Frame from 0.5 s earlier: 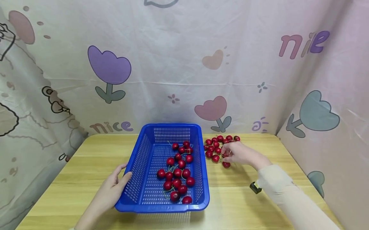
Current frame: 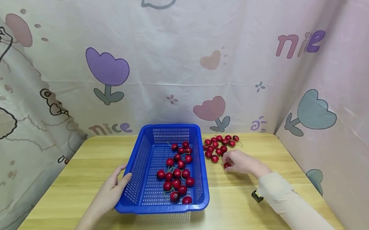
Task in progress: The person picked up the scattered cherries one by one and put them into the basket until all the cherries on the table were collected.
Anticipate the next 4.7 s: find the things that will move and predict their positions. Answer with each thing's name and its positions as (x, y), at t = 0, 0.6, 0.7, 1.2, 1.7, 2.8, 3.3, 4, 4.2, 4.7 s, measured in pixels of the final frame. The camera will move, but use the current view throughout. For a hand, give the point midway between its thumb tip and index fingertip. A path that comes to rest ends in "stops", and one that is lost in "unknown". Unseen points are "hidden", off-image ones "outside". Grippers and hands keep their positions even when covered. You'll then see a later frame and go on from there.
red cherry: (227, 165) (227, 164) (226, 163) (226, 157) (219, 148) (167, 172) (159, 188) (160, 195) stops
right hand: (222, 170) (221, 169) (221, 167) (220, 161) (214, 151) (158, 180) (150, 196) (164, 174) (170, 168) (183, 159)

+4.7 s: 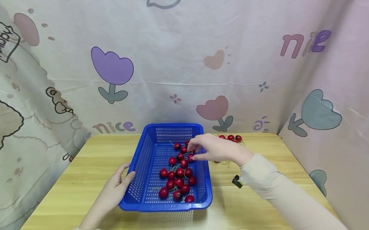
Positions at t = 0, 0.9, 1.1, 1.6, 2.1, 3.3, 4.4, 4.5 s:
red cherry: (229, 155) (229, 155) (229, 155) (229, 154) (229, 155) (213, 140) (175, 158) (172, 161)
right hand: (186, 158) (216, 148) (221, 149) (225, 156) (224, 158) (207, 142) (166, 163) (163, 167)

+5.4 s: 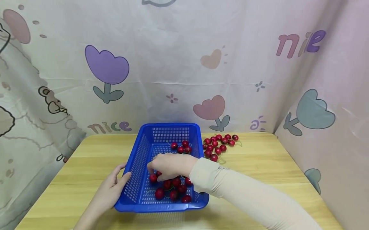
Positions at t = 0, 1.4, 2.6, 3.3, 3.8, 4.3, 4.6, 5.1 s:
pair of red cherries: (216, 155) (216, 155) (216, 155) (214, 155) (214, 155) (216, 146) (215, 139) (211, 133)
right hand: (149, 181) (182, 146) (210, 150) (209, 158) (209, 160) (210, 150) (210, 143) (206, 135)

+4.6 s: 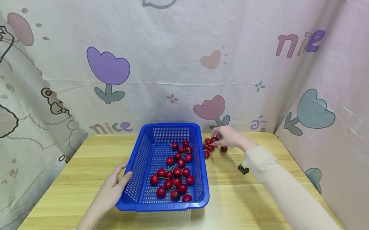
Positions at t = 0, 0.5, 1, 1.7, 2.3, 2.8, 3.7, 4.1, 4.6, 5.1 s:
pair of red cherries: (215, 139) (211, 133) (200, 128) (172, 138) (159, 158) stops
right hand: (210, 143) (206, 135) (193, 130) (164, 142) (153, 154) (162, 148) (203, 136) (217, 144) (220, 152) (221, 153)

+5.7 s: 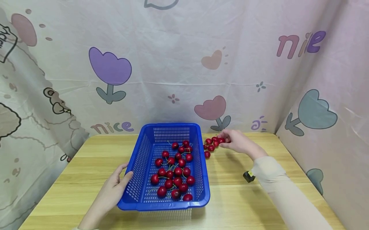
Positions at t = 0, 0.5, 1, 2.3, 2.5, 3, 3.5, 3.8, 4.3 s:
red cherry: (222, 141) (207, 135) (187, 141) (171, 166) stops
right hand: (216, 143) (201, 138) (180, 144) (181, 144) (189, 139) (209, 134) (224, 137) (227, 142) (226, 147)

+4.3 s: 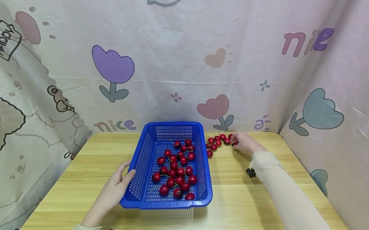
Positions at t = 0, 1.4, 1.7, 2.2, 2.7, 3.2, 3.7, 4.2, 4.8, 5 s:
pair of red cherries: (235, 142) (204, 129) (185, 140) (161, 169) (159, 181) stops
right hand: (229, 146) (196, 132) (176, 146) (153, 176) (158, 170) (175, 151) (200, 135) (222, 133) (230, 138) (231, 141)

